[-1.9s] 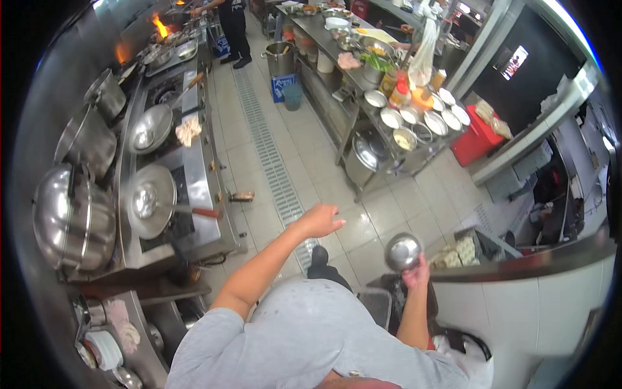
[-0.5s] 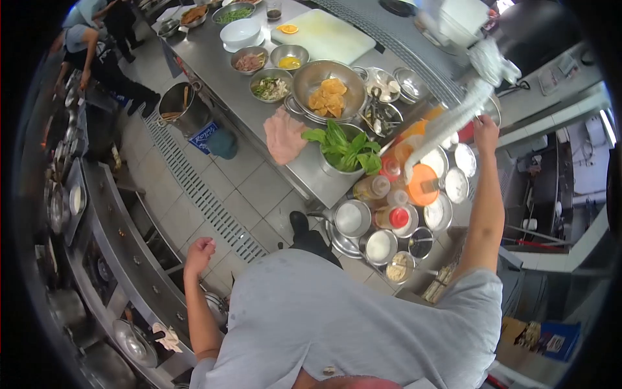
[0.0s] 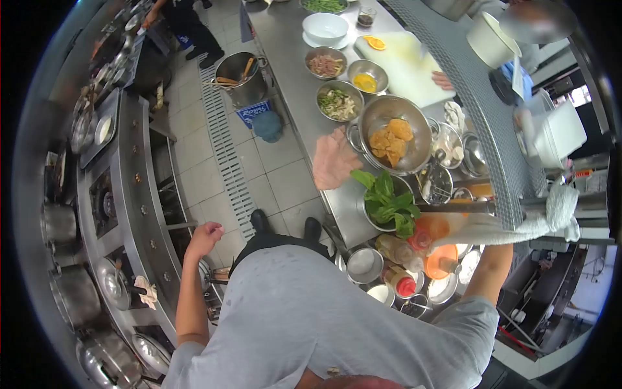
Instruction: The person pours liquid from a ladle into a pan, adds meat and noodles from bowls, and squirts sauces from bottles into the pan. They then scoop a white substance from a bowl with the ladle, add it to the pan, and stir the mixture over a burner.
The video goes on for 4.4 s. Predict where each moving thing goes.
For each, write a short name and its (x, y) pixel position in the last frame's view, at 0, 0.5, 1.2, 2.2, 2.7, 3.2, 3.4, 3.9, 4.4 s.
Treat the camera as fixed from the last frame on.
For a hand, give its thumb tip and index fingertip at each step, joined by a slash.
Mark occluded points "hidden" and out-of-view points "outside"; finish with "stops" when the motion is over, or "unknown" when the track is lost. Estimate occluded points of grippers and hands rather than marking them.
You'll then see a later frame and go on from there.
steel wok pan with black handle: (153, 352) (153, 352) (153, 352) (153, 352) (153, 352) (153, 364) (154, 374) outside outside
steel ladle with reddish wooden handle: (174, 372) (174, 372) (174, 372) (174, 372) (174, 372) (177, 370) (173, 370) outside outside
left hand: (221, 229)/(219, 229) (195, 215)/(197, 220) (142, 298)/(148, 284) (169, 354)/(168, 358) outside (190, 384)/(193, 385) (190, 385)/(194, 388) outside outside
right hand: (502, 197)/(504, 197) (414, 263)/(414, 263) (125, 227)/(131, 227) (268, 186)/(275, 182) (194, 287)/(182, 286) (229, 323)/(228, 315) (254, 296)/(257, 288) (262, 186)/(269, 183) (200, 299)/(201, 290)

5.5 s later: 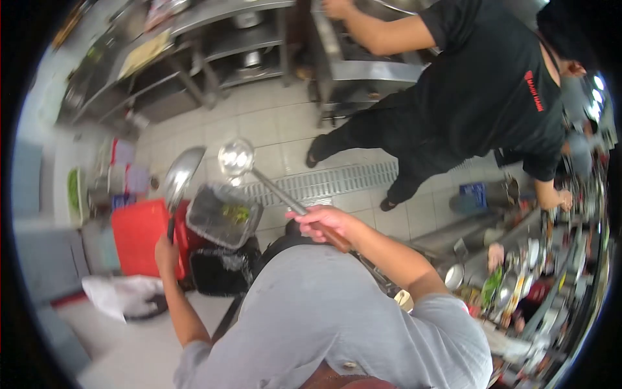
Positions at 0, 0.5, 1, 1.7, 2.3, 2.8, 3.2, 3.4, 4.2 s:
steel wok pan with black handle: (183, 175) (264, 174) (314, 161) (273, 154) (280, 169) (315, 202) (333, 208) (314, 194) (389, 153)
steel ladle with reddish wooden handle: (282, 194) (366, 241) (410, 273) (381, 277) (369, 260) (373, 268) (371, 262) (364, 233) (397, 217)
left hand: (175, 242)/(170, 243) (233, 228)/(228, 229) (273, 194)/(267, 193) (241, 171)/(238, 168) (249, 190)/(243, 190) (275, 196)/(271, 194) (291, 205)/(289, 203) (279, 203)/(274, 205) (350, 176)/(345, 173)
right hand: (299, 218)/(293, 220) (369, 269)/(360, 266) (399, 304)/(392, 301) (358, 303)/(361, 301) (358, 285)/(356, 285) (361, 274)/(361, 277) (366, 266)/(364, 267) (367, 260)/(364, 262) (388, 225)/(388, 227)

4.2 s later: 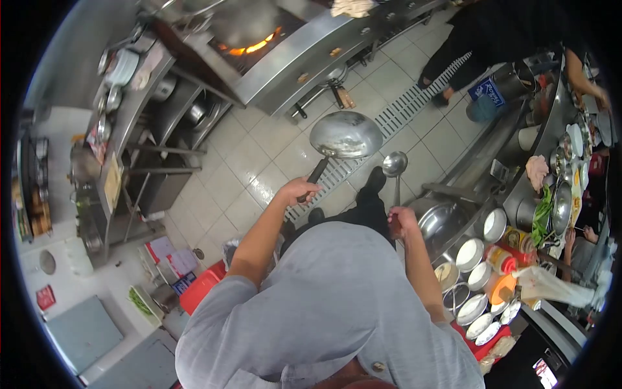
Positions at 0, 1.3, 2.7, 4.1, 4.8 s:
steel wok pan with black handle: (346, 135) (349, 66) (349, 66) hidden hidden
steel ladle with reddish wooden handle: (397, 194) (426, 135) (525, 71) hidden hidden
left hand: (319, 187)/(314, 186) (362, 120)/(358, 123) (394, 9)/(384, 14) outside outside
right hand: (391, 209)/(391, 211) (423, 150)/(422, 153) (532, 84)/(533, 84) outside unknown

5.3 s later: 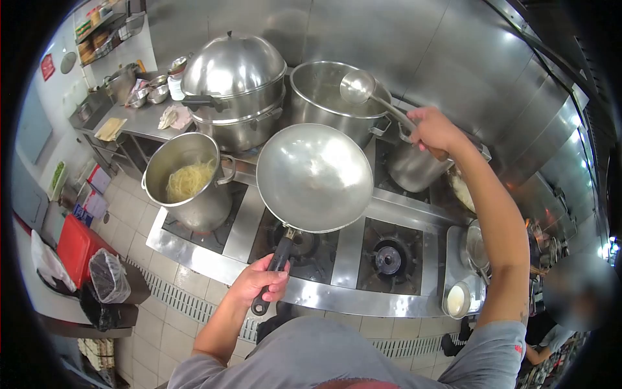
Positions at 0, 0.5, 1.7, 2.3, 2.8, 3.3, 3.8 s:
steel wok pan with black handle: (314, 178) (318, 170) (331, 166) (333, 169) (326, 172) (313, 162) (313, 165)
steel ladle with brown wooden handle: (394, 111) (386, 110) (411, 104) (424, 163) (413, 167) (388, 100) (376, 109)
left hand: (285, 276)/(282, 272) (293, 255)/(293, 253) (320, 250)/(319, 250) (323, 258)/(321, 265) (314, 267)/(312, 271) (286, 250)/(285, 247) (282, 249)/(279, 248)
right hand: (415, 139)/(410, 131) (401, 119)/(401, 118) (448, 108)/(438, 106) (488, 201)/(466, 181) (472, 233)/(458, 196) (406, 116)/(407, 116) (391, 104)/(394, 104)

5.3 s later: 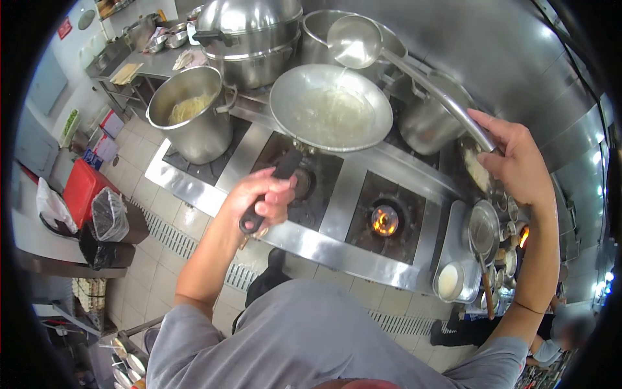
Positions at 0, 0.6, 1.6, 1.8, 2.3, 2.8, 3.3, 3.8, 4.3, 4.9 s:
steel wok pan with black handle: (330, 108) (313, 103) (350, 111) (368, 121) (394, 195) (397, 216) stops
steel ladle with brown wooden handle: (428, 88) (380, 44) (436, 48) (479, 98) (449, 256) (439, 272) (440, 278) (425, 299) (398, 382) outside
left hand: (286, 183)/(284, 183) (253, 167)/(256, 164) (292, 173)/(294, 168) (319, 191)/(320, 187) (361, 262)/(362, 259) (367, 269)/(368, 265) (340, 280)/(341, 284) (339, 273)/(341, 274) (370, 388)/outside outside
right hand: (484, 156)/(470, 113) (394, 52)/(395, 51) (478, 54)/(461, 52) (531, 122)/(505, 104) (458, 299)/(464, 271) (428, 327)/(440, 308) (419, 336)/(434, 320) (393, 346)/(410, 333) outside outside

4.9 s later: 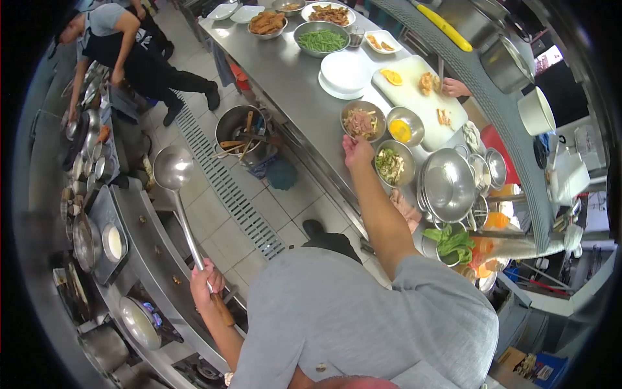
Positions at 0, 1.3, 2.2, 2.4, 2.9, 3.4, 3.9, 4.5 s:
steel ladle with brown wooden handle: (188, 231) (172, 374) (176, 384) (178, 386) (173, 388) (166, 386) (140, 363) (228, 256)
small steel bowl for sliced meat: (363, 121) (122, 349) (127, 339) (127, 341) (123, 348) (115, 355) (107, 321) (479, 163)
left hand: (207, 266)/(208, 264) (193, 384)/(195, 385) outside outside outside outside (179, 388)/(180, 388) (228, 316)/(230, 316)
right hand: (357, 135)/(354, 138) (122, 317)/(121, 312) (124, 306)/(125, 305) (129, 311)/(129, 310) (124, 316)/(123, 315) (114, 321)/(113, 319) (136, 292)/(141, 293) (471, 182)/(468, 182)

